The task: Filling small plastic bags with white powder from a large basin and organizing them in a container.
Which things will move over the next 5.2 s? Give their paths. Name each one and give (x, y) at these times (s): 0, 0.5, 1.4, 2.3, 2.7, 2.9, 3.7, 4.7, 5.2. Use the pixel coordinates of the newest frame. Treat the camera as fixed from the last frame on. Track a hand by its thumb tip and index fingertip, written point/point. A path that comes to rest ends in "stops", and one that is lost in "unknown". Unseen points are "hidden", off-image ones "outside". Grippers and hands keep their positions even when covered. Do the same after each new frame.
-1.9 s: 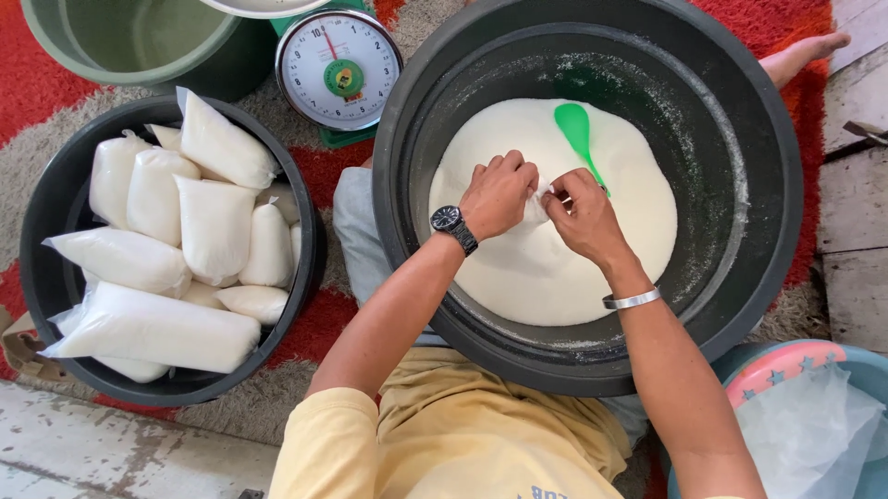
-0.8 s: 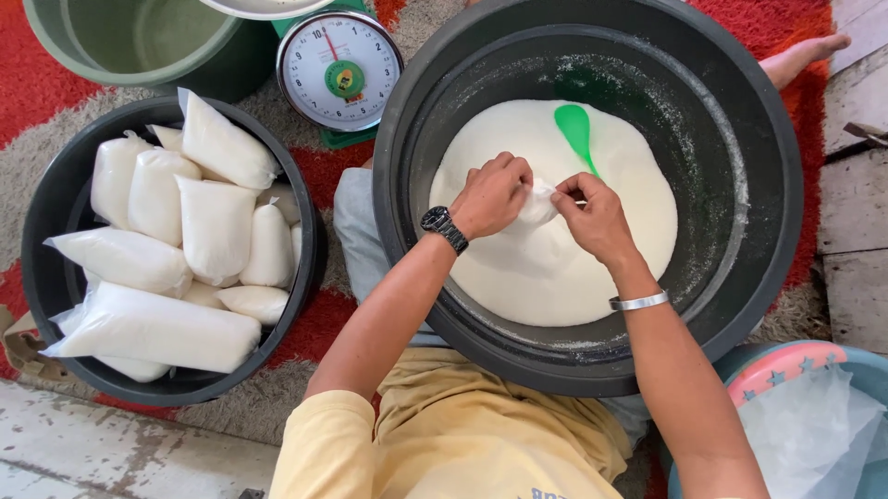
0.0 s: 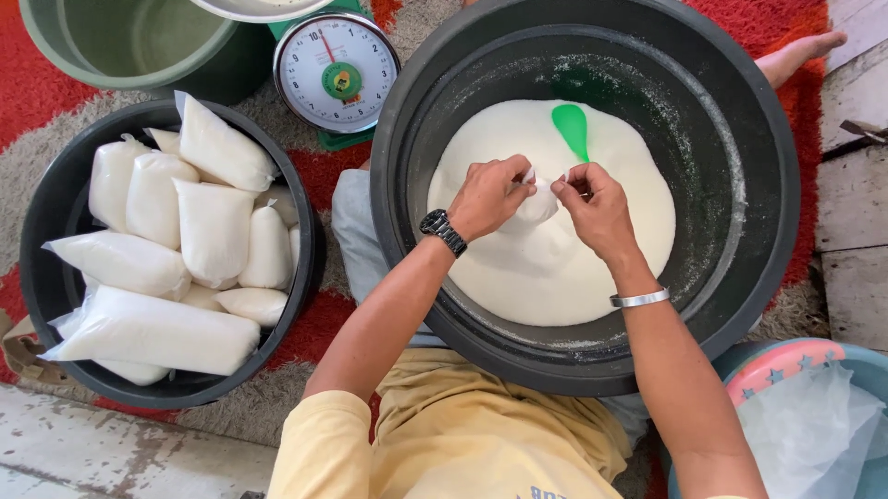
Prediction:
clear plastic bag of white powder: (537, 204) (538, 204) (532, 195) (556, 195) (567, 206) (574, 198) (626, 173) (637, 173) (637, 175)
left hand: (528, 189)/(526, 184) (530, 189)/(536, 181) (524, 160)/(517, 123) (541, 176)/(541, 157) (576, 185)/(572, 188) (583, 177)/(586, 176) (553, 154)/(559, 150) (558, 159)/(562, 156) (559, 160)/(561, 157)
right hand: (559, 188)/(563, 186) (555, 186)/(557, 183) (576, 170)/(577, 174) (589, 167)/(588, 166) (592, 167)/(595, 168) (623, 149)/(631, 149) (656, 137)/(686, 149) (687, 138)/(706, 159) (702, 139)/(709, 164)

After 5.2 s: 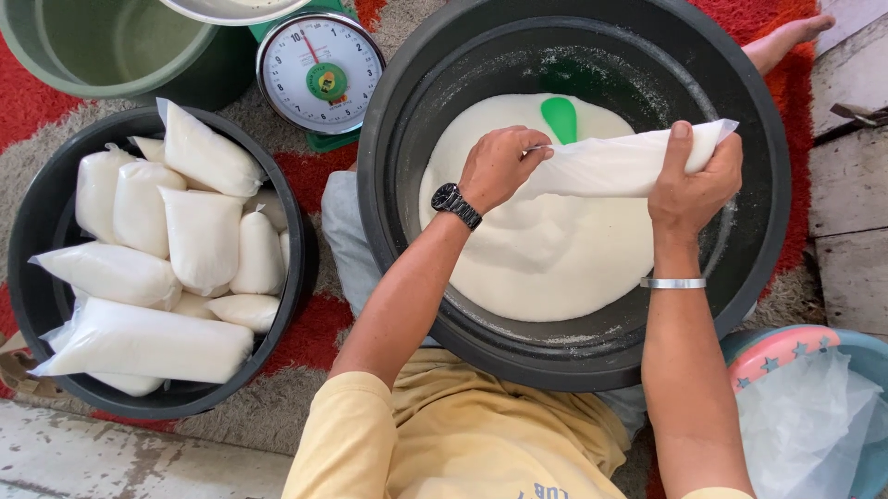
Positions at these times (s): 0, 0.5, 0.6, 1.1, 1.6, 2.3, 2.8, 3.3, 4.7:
clear plastic bag of white powder: (622, 164) (622, 166) (622, 165) (623, 166) (621, 168) (618, 170) (613, 172) (610, 174) (606, 178)
left hand: (543, 152)/(546, 149) (543, 152)/(542, 152) (543, 152)/(541, 153) (543, 152)/(537, 157) (540, 154)/(537, 157) (535, 157)/(531, 159) (529, 159)/(525, 164) (521, 161)/(521, 167) (517, 169)/(518, 172)
right hand: (683, 124)/(691, 149) (705, 127)/(691, 148) (705, 128)/(692, 148) (709, 128)/(692, 146) (713, 127)/(697, 156) (702, 123)/(697, 167) (691, 123)/(691, 170) (678, 124)/(684, 170) (659, 128)/(679, 179)

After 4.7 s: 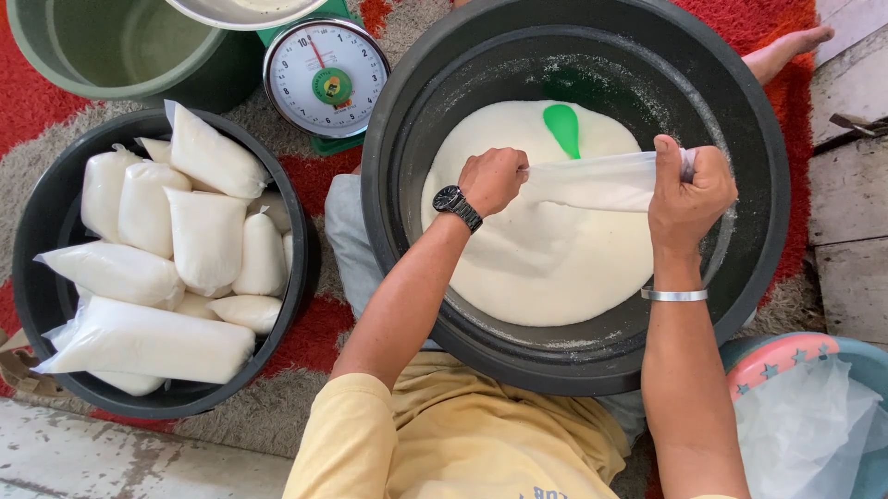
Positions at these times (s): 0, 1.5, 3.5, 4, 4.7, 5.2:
clear plastic bag of white powder: (606, 183) (591, 198) hidden hidden hidden hidden
long clear plastic bag of white powder: (153, 341) (153, 341) (153, 341) (130, 336) (235, 224) (510, 145)
left hand: (518, 174)/(519, 177) (554, 196)/(557, 195) (86, 286)/outside (160, 308)/(28, 368) (227, 264)/(126, 242) (476, 134)/(442, 135)
right hand: (660, 135)/(678, 185) (595, 166)/(623, 178) unknown

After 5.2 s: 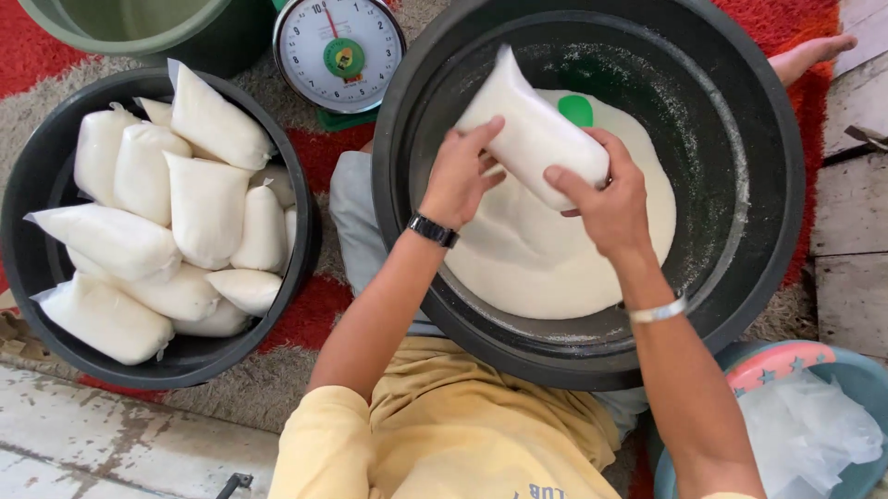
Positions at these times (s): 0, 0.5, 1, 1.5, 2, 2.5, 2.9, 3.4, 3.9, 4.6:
long clear plastic bag of white powder: (534, 136) (585, 175) (581, 170) (580, 175) stops
left hand: (503, 121)/(462, 120) (530, 166)/(525, 131) (560, 196)/(572, 136) (577, 173)/(585, 160) (574, 158)/(575, 160) (576, 161)/(584, 153) (574, 164)/(586, 161) (569, 158)/(586, 154) (581, 167)/(582, 163) (584, 169)/(587, 166)
right hand: (548, 168)/(581, 132) (582, 177)/(616, 155) (586, 185)/(606, 140) (608, 165)/(600, 141) (589, 168)/(592, 144) (584, 167)/(592, 164) (592, 170)/(599, 170) (600, 169)/(600, 162) (601, 169)/(604, 162) (598, 175)/(599, 172)

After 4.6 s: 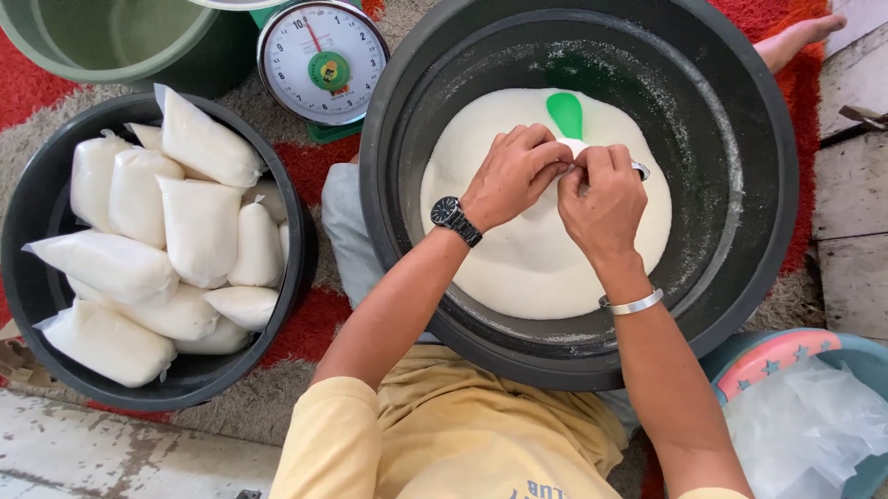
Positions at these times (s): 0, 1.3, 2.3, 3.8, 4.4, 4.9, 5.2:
left hand: (562, 164)/(565, 160) (565, 162)/(567, 160) (566, 152)/(572, 147) (554, 150)/(562, 147) (562, 152)/(566, 153) (570, 168)/(575, 144) (564, 159)/(579, 141)
right hand: (577, 169)/(577, 166) (582, 168)/(582, 168) (579, 165)/(575, 143) (587, 161)/(588, 162) (590, 163)/(591, 163) (600, 166)/(599, 150) (588, 158)/(586, 151)

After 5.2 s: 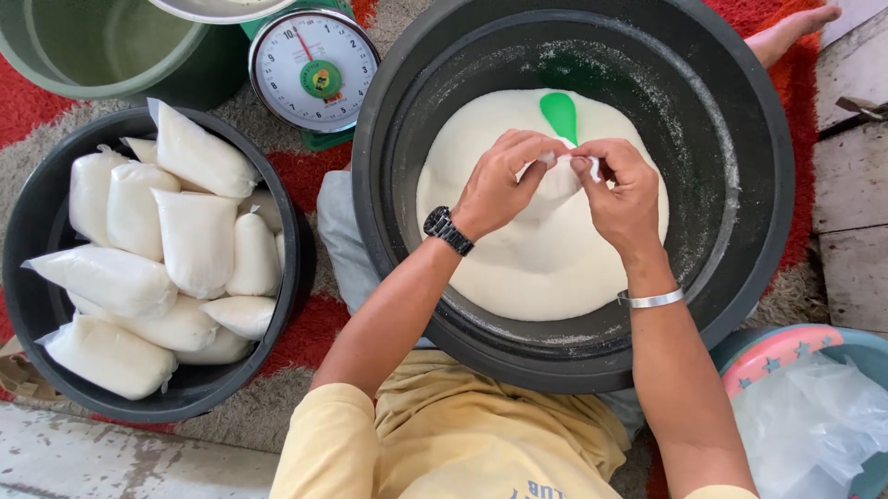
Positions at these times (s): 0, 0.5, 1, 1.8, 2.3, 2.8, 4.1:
long clear plastic bag of white powder: (558, 180) (556, 184) (553, 181) (563, 165) (583, 148) (654, 144) (645, 160)
left hand: (550, 159)/(564, 141) (546, 157)/(561, 162) (567, 168)/(567, 116) (582, 134)/(598, 118) (561, 118)/(568, 105) (531, 137)/(532, 136) (516, 169)/(516, 171)
right hand: (573, 158)/(571, 151) (564, 171)/(575, 150) (600, 154)/(610, 148) (618, 140)/(590, 161) (644, 132)/(619, 131) (711, 122)/(751, 111) (727, 121)/(737, 134)

